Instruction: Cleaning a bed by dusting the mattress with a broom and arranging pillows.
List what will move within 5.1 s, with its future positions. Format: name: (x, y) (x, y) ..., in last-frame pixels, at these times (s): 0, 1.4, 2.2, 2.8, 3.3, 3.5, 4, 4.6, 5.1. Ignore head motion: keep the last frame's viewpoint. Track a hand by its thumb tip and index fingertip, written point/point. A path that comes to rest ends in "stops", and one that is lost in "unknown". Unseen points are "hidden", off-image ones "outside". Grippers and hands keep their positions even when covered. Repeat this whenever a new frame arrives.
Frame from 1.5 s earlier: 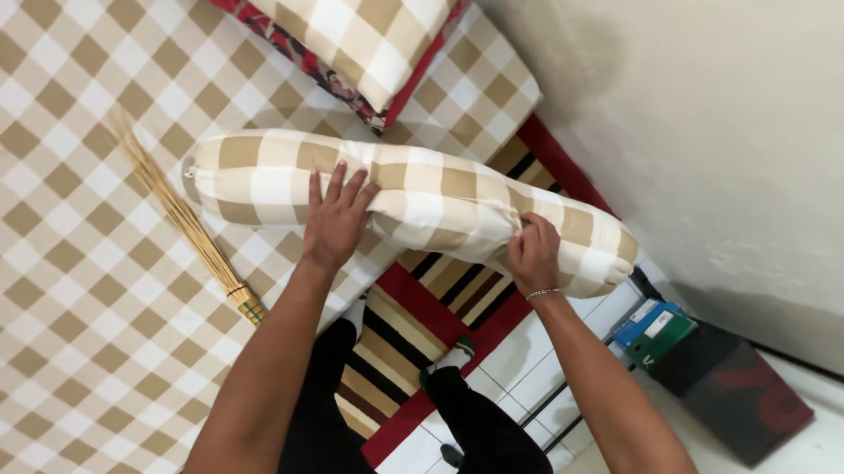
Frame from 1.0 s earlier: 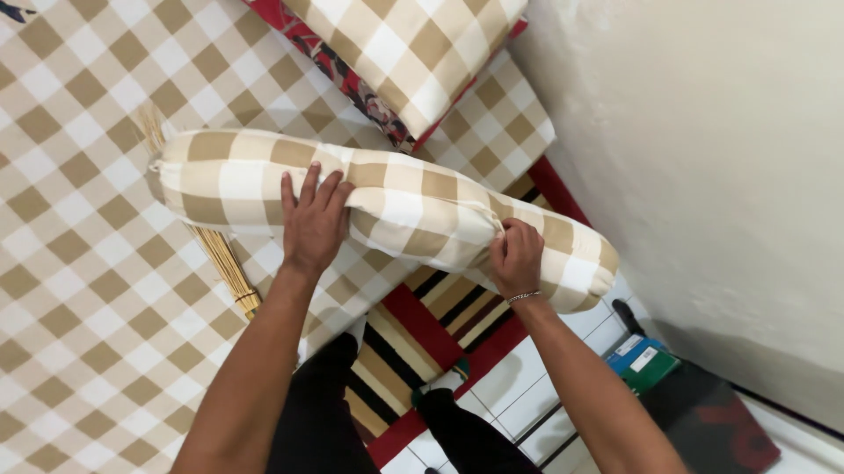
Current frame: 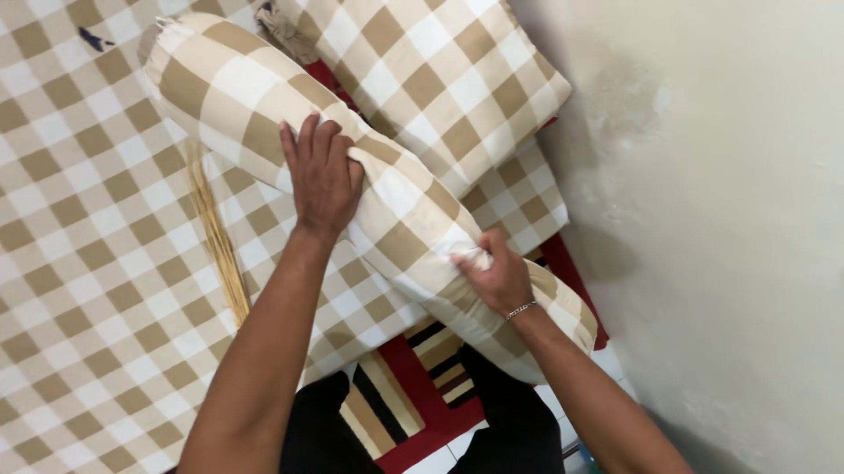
checkered bolster pillow: (376, 195) (537, 44) (539, 4) (542, 18) stops
left hand: (350, 153)/(350, 146) (533, 88)/(527, 47) (493, 130)/(483, 94) (427, 222)/(414, 192) (378, 313)/(363, 284) (358, 346)/(343, 316) (289, 432)/(275, 407) outside outside
right hand: (455, 260)/(482, 250) (525, 85)/(536, 47) (516, 73)/(530, 28) (455, 187)/(456, 155) (393, 283)/(385, 252) (369, 318)/(355, 288) (301, 400)/(279, 375) outside outside

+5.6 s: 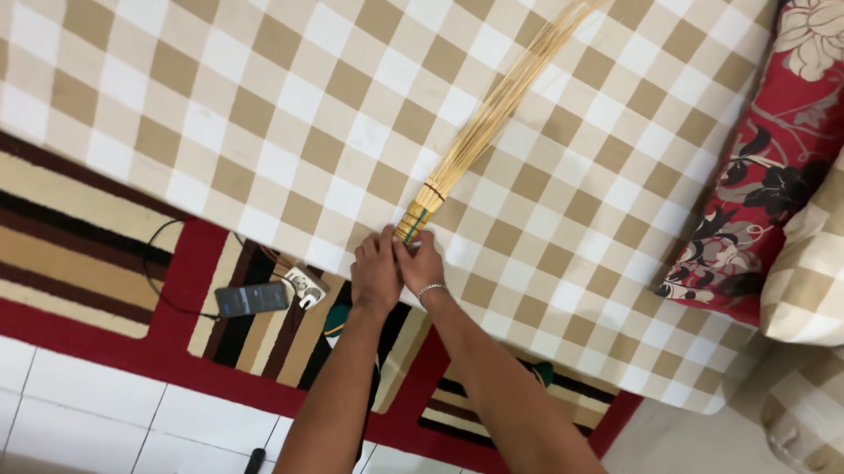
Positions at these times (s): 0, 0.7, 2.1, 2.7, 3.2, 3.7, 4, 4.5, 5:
straw stick hand broom: (477, 134) (467, 150) (514, 174) (488, 167) (470, 159) (478, 148) (459, 162) (448, 148) (471, 123)
left hand: (399, 265)/(390, 229) (481, 293)/(464, 266) (573, 298)/(561, 271) (585, 288)/(571, 259) (580, 289)/(563, 258) (579, 280)/(563, 250) (574, 277)/(557, 247) (557, 258)/(501, 233) (538, 244)/(498, 232)
right hand: (389, 238)/(409, 241) (466, 277)/(474, 269) (571, 279)/(563, 270) (548, 281)/(555, 256) (547, 271)/(552, 246) (551, 269)/(555, 238) (536, 276)/(541, 244) (511, 261)/(518, 231) (510, 242)/(528, 212)

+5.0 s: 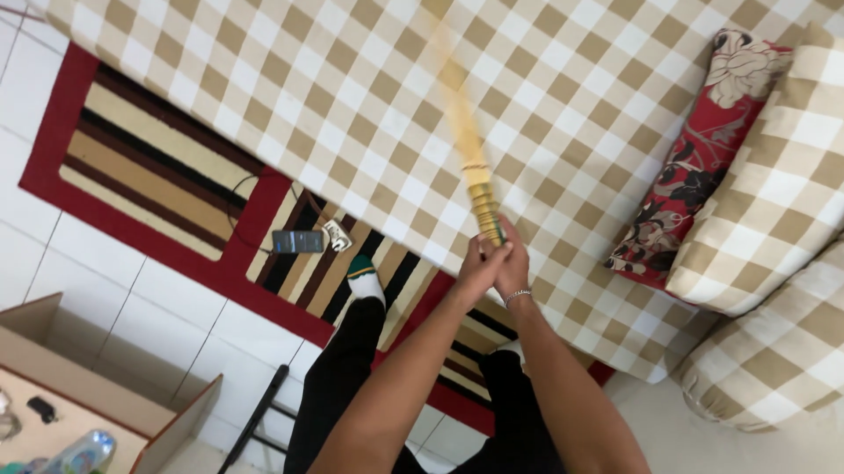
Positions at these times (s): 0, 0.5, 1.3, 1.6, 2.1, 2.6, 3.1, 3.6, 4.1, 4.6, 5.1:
straw stick hand broom: (467, 138) (458, 130) (457, 134) (499, 125) (504, 124) (514, 116) (499, 121) (472, 120) (434, 88) (450, 63) (490, 34)
left hand: (502, 242)/(473, 231) (495, 236)/(464, 231) (487, 233)/(460, 234) (484, 229)/(457, 233) (487, 226)/(461, 233) (489, 226)/(464, 230) (491, 217)/(467, 223) (521, 193)/(497, 200) (533, 179)/(505, 184) (539, 180)/(508, 179) (527, 149)/(499, 155)
right hand: (479, 237)/(499, 215) (464, 225)/(485, 198) (462, 224)/(485, 200) (477, 213)/(505, 193) (489, 209)/(514, 187) (477, 207)/(509, 190) (477, 203)/(497, 185) (489, 219)/(494, 191) (479, 208)/(489, 175) (498, 192)/(512, 161) (503, 151)/(520, 123)

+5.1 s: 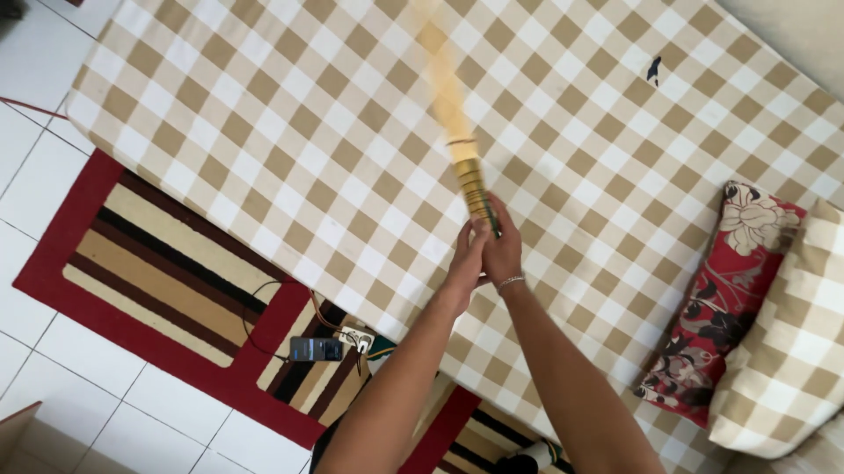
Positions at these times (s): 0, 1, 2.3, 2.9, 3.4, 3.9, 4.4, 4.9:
straw stick hand broom: (455, 125) (557, 200) (560, 201) (457, 233) (495, 237) (516, 239) (467, 248) (461, 234)
left hand: (492, 214)/(470, 220) (496, 280)/(478, 278) (520, 288)/(497, 291) (515, 319)/(487, 321) (500, 329)/(485, 332) (474, 331)/(458, 337) (491, 324)/(472, 332) (483, 315)/(469, 324)
right hand: (473, 217)/(486, 193) (513, 271)/(536, 266) (528, 263)/(550, 253) (484, 339)/(492, 326) (491, 335)/(503, 322) (482, 331)/(501, 325) (468, 328)/(484, 312) (483, 323)/(488, 296)

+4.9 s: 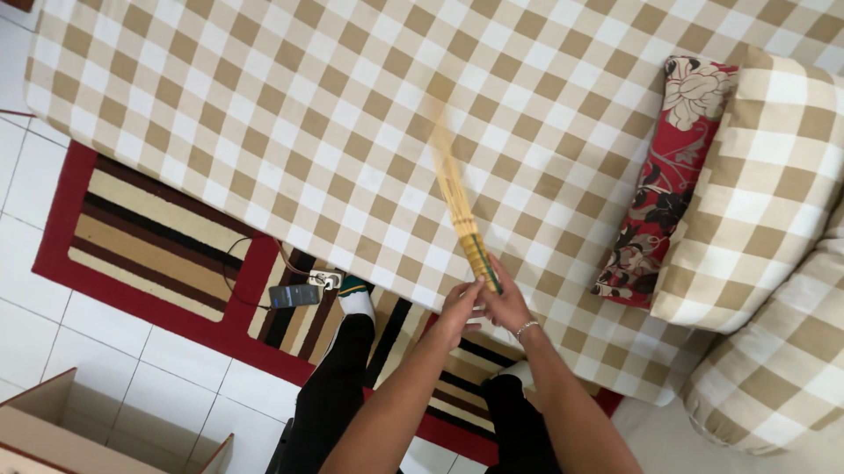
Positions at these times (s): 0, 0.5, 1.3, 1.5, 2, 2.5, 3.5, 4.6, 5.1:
straw stick hand broom: (455, 191) (418, 185) (393, 175) (490, 150) (453, 166) (397, 180) (410, 183) (361, 166) (441, 197)
left hand: (483, 275)/(471, 286) (474, 264)/(469, 274) (461, 248)/(463, 261) (464, 245)/(464, 257) (458, 246)/(457, 257) (454, 248)/(457, 260) (435, 248)/(430, 260) (383, 257)/(377, 264) (389, 267)/(387, 275)
right hand: (482, 284)/(488, 256) (470, 288)/(471, 249) (454, 272)/(451, 238) (467, 243)/(495, 216) (452, 251)/(468, 231) (454, 272)/(455, 242) (433, 277)/(446, 249) (387, 266)/(389, 271) (405, 258)/(402, 269)

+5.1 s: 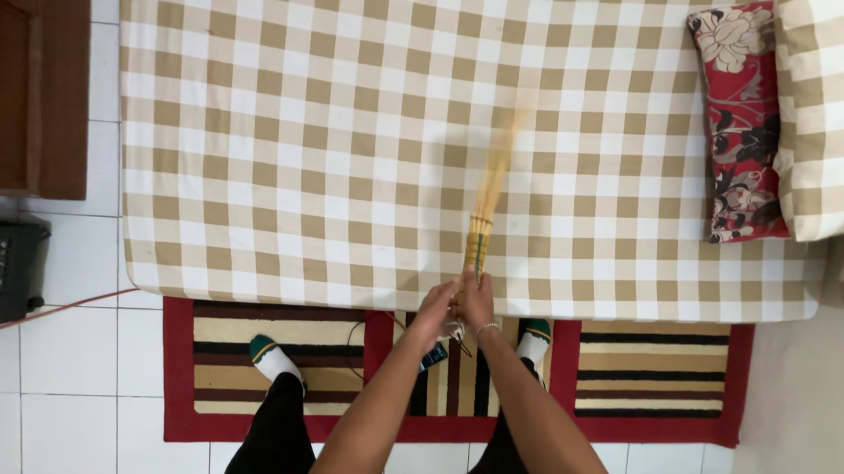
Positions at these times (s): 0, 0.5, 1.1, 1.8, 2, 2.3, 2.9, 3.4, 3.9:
straw stick hand broom: (488, 198) (409, 193) (485, 166) (501, 124) (392, 125) (420, 135) (444, 159) (418, 189) (429, 183)
left hand: (460, 277)/(454, 287) (476, 277)/(449, 280) (491, 257)/(466, 255) (494, 232)/(468, 236) (490, 220)/(454, 222) (470, 208)/(446, 219) (430, 258)/(430, 277) (452, 269)/(429, 279) (469, 285)/(449, 286)
right hand: (468, 265)/(466, 277) (471, 255)/(469, 266) (469, 243)/(466, 255) (491, 202)/(485, 217) (451, 194)/(459, 198) (457, 208)/(460, 198) (431, 240)/(430, 245) (443, 246)/(441, 253) (457, 286)/(454, 282)

